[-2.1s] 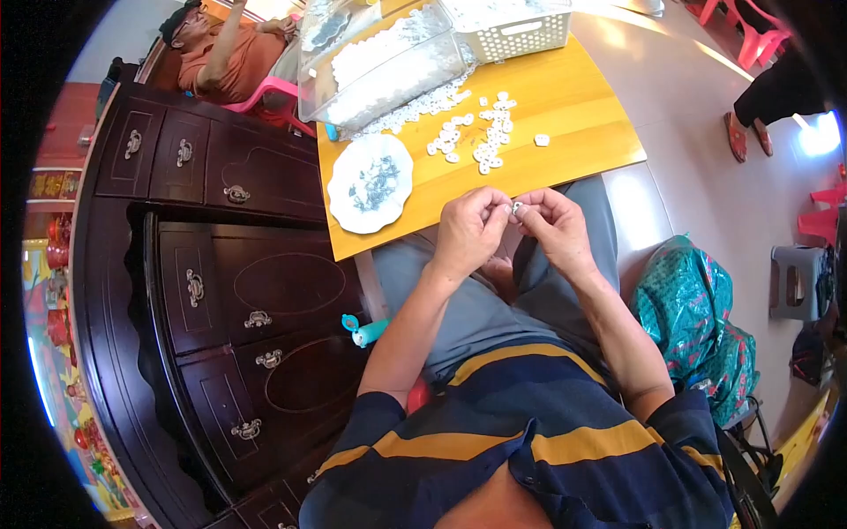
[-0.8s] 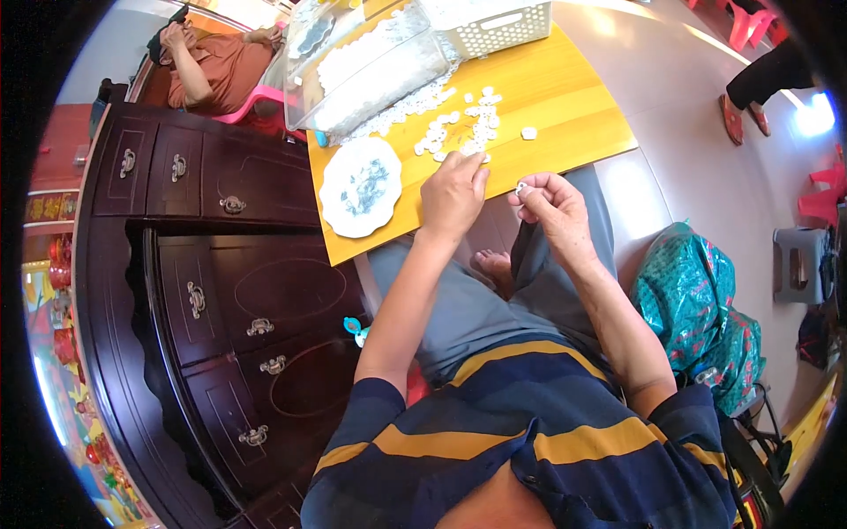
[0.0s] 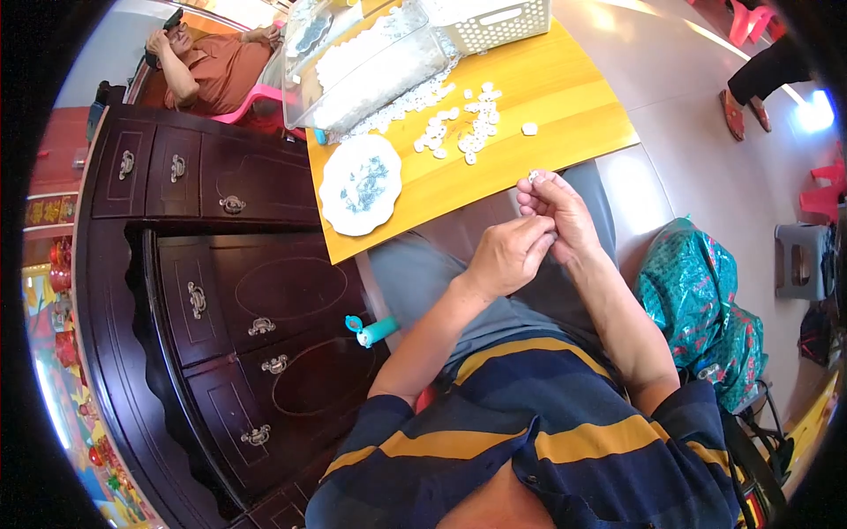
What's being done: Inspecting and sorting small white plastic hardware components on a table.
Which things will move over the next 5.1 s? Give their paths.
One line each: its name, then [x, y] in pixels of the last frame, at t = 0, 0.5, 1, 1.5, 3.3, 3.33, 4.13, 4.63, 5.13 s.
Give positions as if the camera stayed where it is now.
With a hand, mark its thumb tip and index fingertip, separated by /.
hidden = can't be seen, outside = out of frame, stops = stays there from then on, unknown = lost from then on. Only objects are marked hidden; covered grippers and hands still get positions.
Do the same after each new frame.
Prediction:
small white plastic housing piece: [533, 176] [524, 180] [510, 194] [506, 197] [515, 196] [515, 196] [534, 174] [547, 131] [549, 126]
small white plastic cover piece: [503, 184] [522, 219] [496, 189] [502, 196] [511, 196] [511, 196] [532, 173] [546, 131] [547, 126]
left hand: [552, 240]/[552, 229] [520, 223]/[521, 208] [492, 195]/[490, 180] [498, 201]/[501, 187] [513, 203]/[512, 188] [514, 202]/[512, 187] [472, 171]/[467, 148] [461, 154]/[461, 133] [467, 175]/[460, 155]
right hand: [538, 177]/[534, 175] [529, 180]/[523, 179] [516, 192]/[510, 189] [513, 196]/[506, 197] [522, 191]/[513, 196] [522, 191]/[513, 196] [541, 169]/[538, 178] [550, 125]/[561, 128] [553, 119]/[566, 121]

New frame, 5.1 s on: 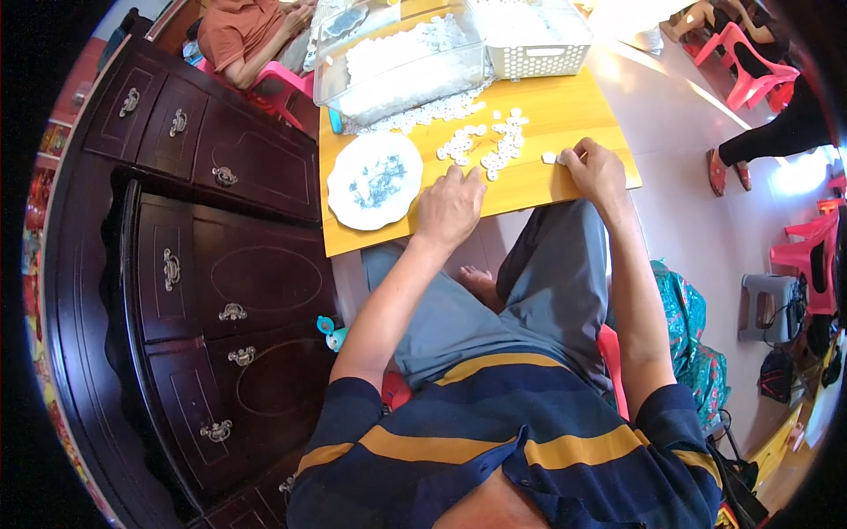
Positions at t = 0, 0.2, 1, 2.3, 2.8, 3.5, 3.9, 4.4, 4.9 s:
left hand: [481, 190]/[476, 171] [488, 206]/[480, 185] [493, 220]/[490, 208] [495, 230]/[491, 226] [490, 230]/[486, 227] [487, 254]/[486, 256] [489, 261]/[488, 264] stops
right hand: [567, 153]/[577, 157] [569, 149]/[575, 150] [529, 125]/[521, 120] [504, 214]/[503, 230] [497, 220]/[498, 233] [515, 145]/[519, 146] [523, 136]/[526, 135] [513, 141]/[522, 143] [507, 141]/[521, 142]

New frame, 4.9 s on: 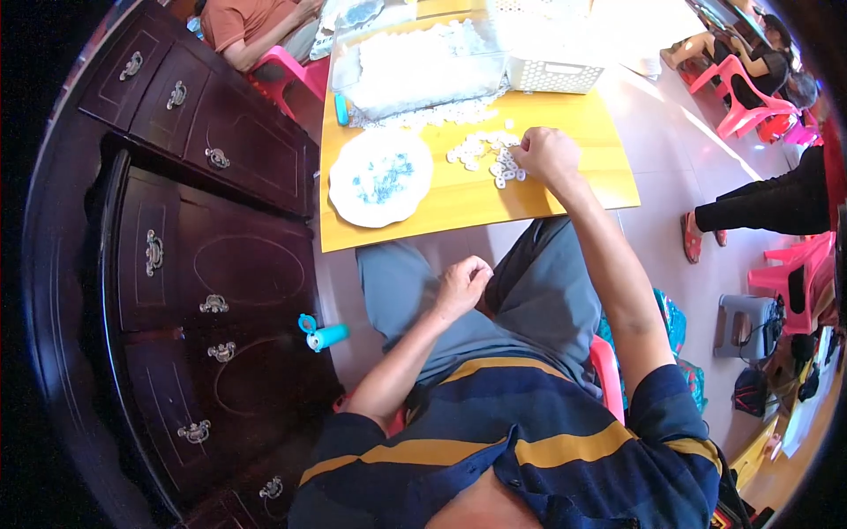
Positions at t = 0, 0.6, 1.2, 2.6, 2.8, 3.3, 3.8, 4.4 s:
small white plastic cover piece: hidden hidden [500, 183] [500, 183] [497, 184] [495, 193] [499, 209] [512, 223]
left hand: [488, 270]/[486, 273] [485, 266]/[485, 270] [504, 229]/[507, 234] [489, 198]/[490, 181] [490, 200]/[496, 182] [492, 200]/[494, 184] [494, 203]/[497, 208] [507, 215]/[511, 215]
right hand: [514, 152]/[527, 153] [517, 148]/[526, 151] [530, 229]/[528, 223] [530, 224]/[528, 220] [533, 223]/[530, 219] [533, 222]/[531, 218] [534, 222]/[532, 219] [528, 225]/[525, 221]

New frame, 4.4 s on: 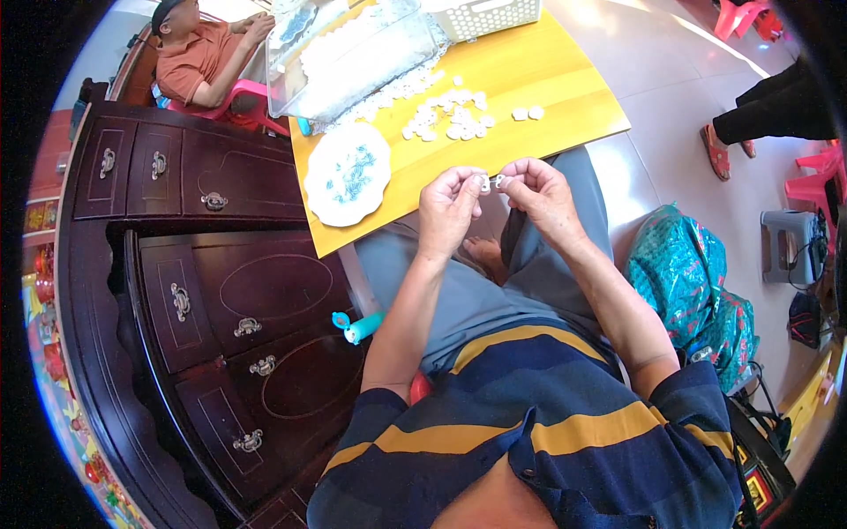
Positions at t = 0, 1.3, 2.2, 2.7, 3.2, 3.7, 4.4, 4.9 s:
small white plastic housing piece: [500, 181] [498, 186] [495, 183] [495, 188] [500, 185] [501, 180] [534, 124] [534, 124]
small white plastic cover piece: [484, 184] [491, 186] [494, 183] [494, 187] [498, 185] [500, 179] [534, 124] [534, 124]
left hand: [477, 176]/[484, 175] [485, 181]/[489, 177] [501, 196]/[493, 168] [498, 196]/[496, 176] [500, 190]/[500, 174] [502, 185]/[500, 173] [450, 126]/[450, 120] [447, 118]/[447, 115]
right hand: [503, 180]/[501, 177] [499, 186]/[498, 182] [502, 178]/[496, 181] [505, 180]/[496, 186] [508, 178]/[501, 185] [510, 173]/[501, 179] [519, 166]/[511, 171] [516, 168]/[509, 176]

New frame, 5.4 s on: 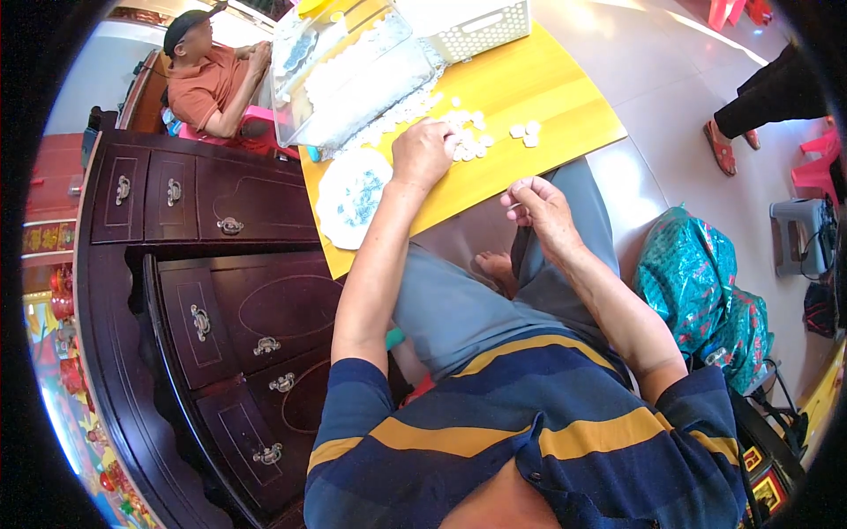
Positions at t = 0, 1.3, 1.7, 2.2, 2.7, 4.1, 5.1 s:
small white plastic housing piece: hidden hidden hidden [489, 127] [515, 206] [510, 213] [520, 197]
left hand: [454, 138]/[451, 138] [467, 216]/[468, 211] [466, 232]/[469, 227] [465, 229]/[468, 223] [486, 212]/[489, 203] [501, 210]/[498, 198] [474, 180]/[475, 162]
right hand: [514, 184]/[509, 193] [491, 120]/[496, 117] [478, 122]/[489, 115] [490, 126]/[497, 121] [519, 202]/[514, 199] [512, 210]/[515, 208] [522, 195]/[524, 192]

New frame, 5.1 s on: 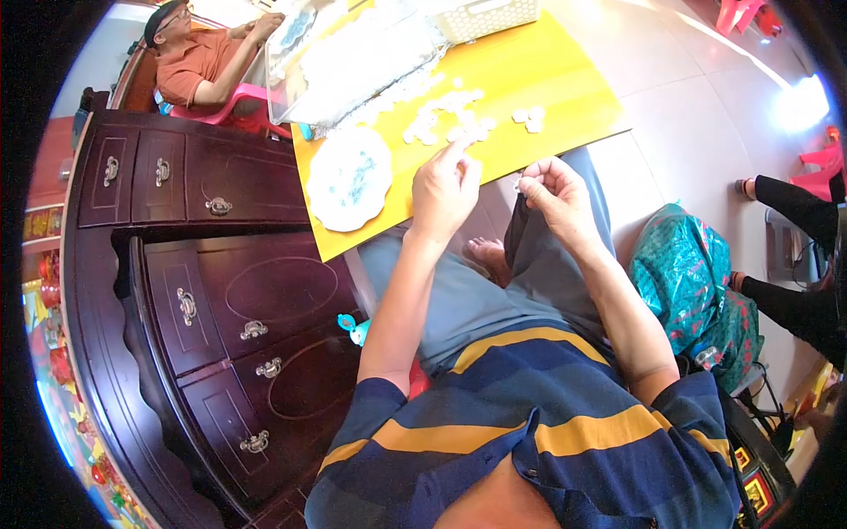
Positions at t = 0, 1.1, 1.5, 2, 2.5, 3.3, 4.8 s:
small white plastic cover piece: hidden [482, 152] [494, 173] [502, 181] [507, 183] stops
left hand: [472, 164]/[474, 145] [478, 159]/[484, 154] [495, 177]/[494, 164] [502, 184]/[502, 173] [507, 190]/[508, 177] [522, 200]/[513, 173] [518, 195]/[515, 180]

